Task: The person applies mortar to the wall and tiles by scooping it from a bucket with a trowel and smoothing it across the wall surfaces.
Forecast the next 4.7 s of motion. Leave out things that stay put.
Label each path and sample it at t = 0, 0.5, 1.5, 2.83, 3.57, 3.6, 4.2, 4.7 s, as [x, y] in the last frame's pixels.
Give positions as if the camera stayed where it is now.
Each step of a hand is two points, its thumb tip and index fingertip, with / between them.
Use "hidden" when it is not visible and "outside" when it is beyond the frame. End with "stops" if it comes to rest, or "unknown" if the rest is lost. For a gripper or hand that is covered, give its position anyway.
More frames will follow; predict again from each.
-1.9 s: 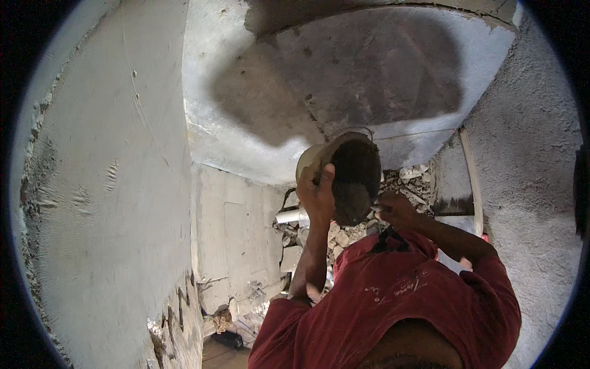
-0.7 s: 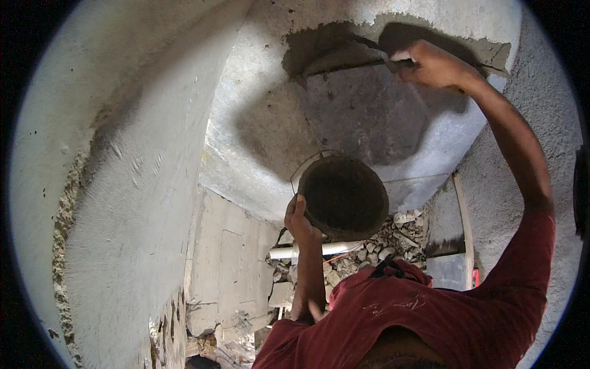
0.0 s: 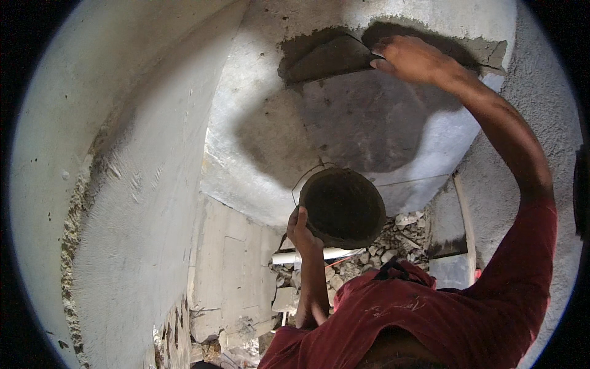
wooden-handled trowel: [337, 57] [395, 51] [418, 42] [422, 50] [444, 48] [449, 48] [429, 50] [474, 41]
right hand: [378, 65]/[382, 53] [435, 66]/[434, 51] [463, 61]/[463, 49] [457, 67]/[464, 55] [477, 53]/[471, 47] [478, 52]/[472, 45] [477, 63]/[471, 55] [498, 44]/[498, 41]

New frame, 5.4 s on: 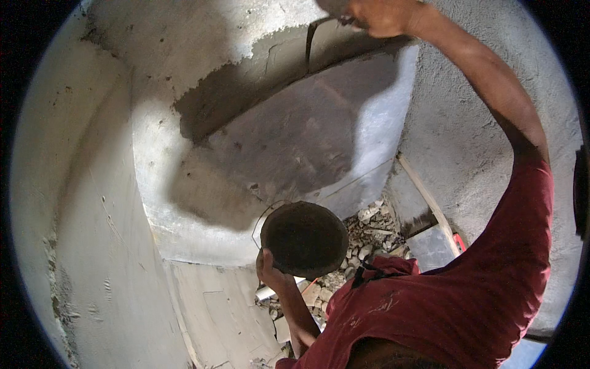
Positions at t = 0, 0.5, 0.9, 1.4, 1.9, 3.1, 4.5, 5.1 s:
mortar bucket with wire handle: [304, 240] [304, 239] [306, 238] [304, 241] [303, 240] [308, 244] [301, 287] [314, 275]
wooden-handled trowel: [332, 38] [299, 41] [276, 60] hidden hidden [332, 246] [336, 240] [331, 259]
left hand: [268, 252]/[269, 245] [269, 249]/[270, 243] [270, 249]/[273, 242] [265, 253]/[271, 246] [269, 251]/[266, 245] [272, 252]/[273, 242] [277, 313]/[274, 306] [287, 294]/[279, 288]
right hand: [366, 25]/[367, 18] [345, 31]/[344, 23] [329, 40]/[331, 32] [405, 10]/[400, 3] [426, 1]/outside [361, 240]/[369, 238] [372, 239]/[363, 227] [364, 242]/[353, 236]

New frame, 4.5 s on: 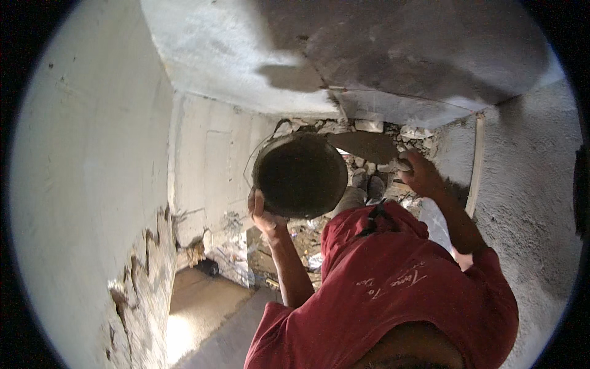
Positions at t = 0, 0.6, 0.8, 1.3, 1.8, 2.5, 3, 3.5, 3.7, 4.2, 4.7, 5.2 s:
mortar bucket with wire handle: [301, 176] [320, 174] [318, 172] [292, 176] [303, 167] [294, 164] [315, 159] [335, 155] [338, 149] [330, 148] [332, 133] [334, 139]
wooden-handled trowel: [367, 147] [349, 164] [346, 162] [348, 162] [330, 175] [309, 161] [322, 155] [343, 149] [346, 144] [338, 153] [341, 139] [306, 88]
left hand: [260, 192]/[262, 182] [279, 181]/[276, 167] [274, 177]/[274, 166] [254, 182]/[255, 173] [274, 162]/[279, 157] [275, 150]/[277, 145] [299, 138]/[299, 135] [330, 137]/[331, 131] [337, 136]/[339, 132] [331, 137]/[333, 132] [315, 120]/[319, 117] [322, 123]/[323, 120]
right hand: [402, 174]/[402, 155] [392, 171]/[386, 156] [384, 174]/[381, 161] [387, 194]/[387, 174] [350, 203]/[355, 187] [323, 179]/[326, 169] [330, 178]/[335, 170] [356, 167]/[357, 158] [354, 159]/[355, 152] [339, 167]/[341, 160] [343, 165]/[345, 157] [314, 121]/[327, 103]

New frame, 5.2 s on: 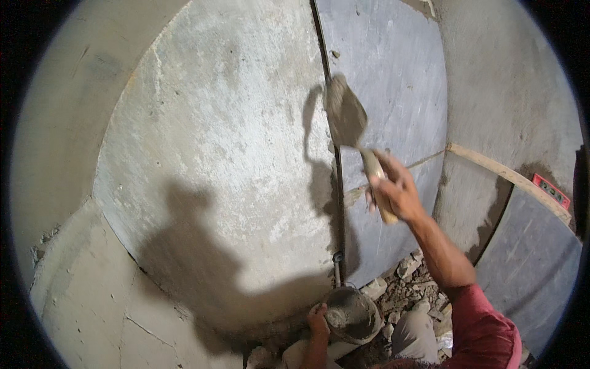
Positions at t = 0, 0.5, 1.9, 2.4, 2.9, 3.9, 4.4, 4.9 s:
mortar bucket with wire handle: [351, 315] [346, 312] [344, 305] [358, 310] [358, 306] [366, 307] stops
wooden-handled trowel: [348, 115] [304, 13] [352, 256] [393, 312] [412, 283] [394, 306] [430, 281] [398, 301]
left hand: [323, 304]/[321, 302] [319, 304]/[318, 301] [312, 302]/[312, 301] [322, 309]/[323, 305] [326, 304]/[326, 300] [328, 307]/[331, 300] [323, 306]/[325, 300] [339, 302]/[336, 298]
right hand: [373, 179]/[371, 153] [309, 44]/[317, 39] [407, 277]/[393, 256] [425, 298]/[416, 292] [444, 294]/[440, 283] [418, 305]/[416, 293] [452, 282]/[449, 274] [426, 299]/[425, 294]

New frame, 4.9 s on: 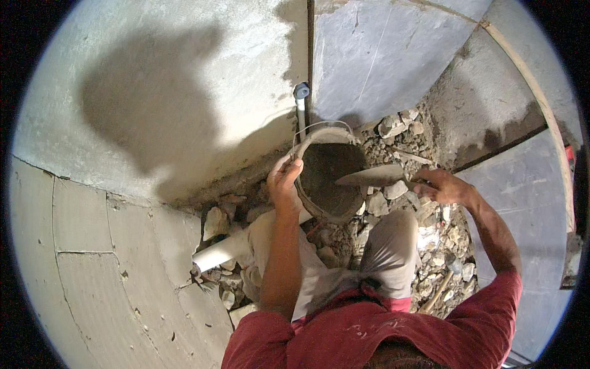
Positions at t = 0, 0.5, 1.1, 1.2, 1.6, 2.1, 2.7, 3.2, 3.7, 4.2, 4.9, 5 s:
mortar bucket with wire handle: [330, 175] [321, 176] [321, 177] [318, 177] [319, 171] [319, 176] [305, 164] [317, 168] [308, 164] [303, 162] stops
wooden-handled trowel: [378, 176] [390, 157] [358, 194] [346, 200] [337, 167] [322, 202] [334, 149] hidden hidden hidden hidden hidden
left hand: [296, 162]/[294, 155] [290, 162]/[288, 155] [286, 162]/[284, 156] [284, 163]/[281, 156] [295, 165]/[290, 157] [304, 170]/[301, 161] [262, 162]/[264, 156] [279, 152]/[277, 151] [274, 153]/[272, 149] [270, 152]/[270, 151] stops
right hand: [415, 190]/[414, 180] [436, 170]/[431, 155] [394, 204]/[387, 194] [383, 213]/[376, 200] [373, 175]/[366, 162] [349, 217]/[344, 199] [366, 194]/[358, 180] unknown

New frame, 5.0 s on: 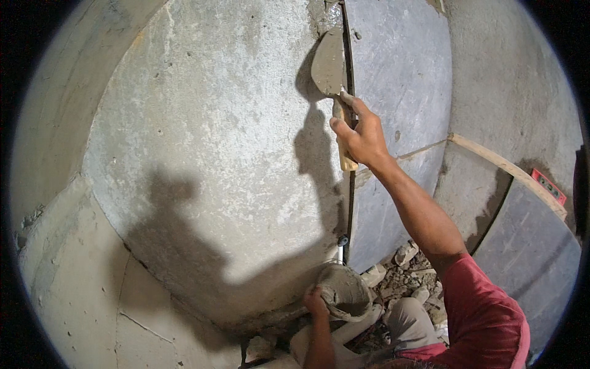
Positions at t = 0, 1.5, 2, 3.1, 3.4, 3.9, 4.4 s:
mortar bucket with wire handle: [344, 292] [367, 296] [367, 292] [365, 293] [362, 296] [357, 290] [367, 293]
wooden-handled trowel: [329, 65] [368, 297] [365, 303] [337, 89] [327, 91] [376, 277] [363, 284]
left hand: [318, 287]/[317, 286] [348, 287]/[343, 283] [340, 286]/[338, 283] [335, 286]/[333, 284] [332, 290]/[331, 288] [328, 286]/[325, 283] [337, 288]/[337, 283]
right hand: [334, 118]/[343, 95] [393, 305]/[390, 299] [395, 312]/[386, 311] [327, 134]/[341, 117] [319, 138]/[332, 121] [422, 289]/[415, 270] [389, 297]/[386, 295]

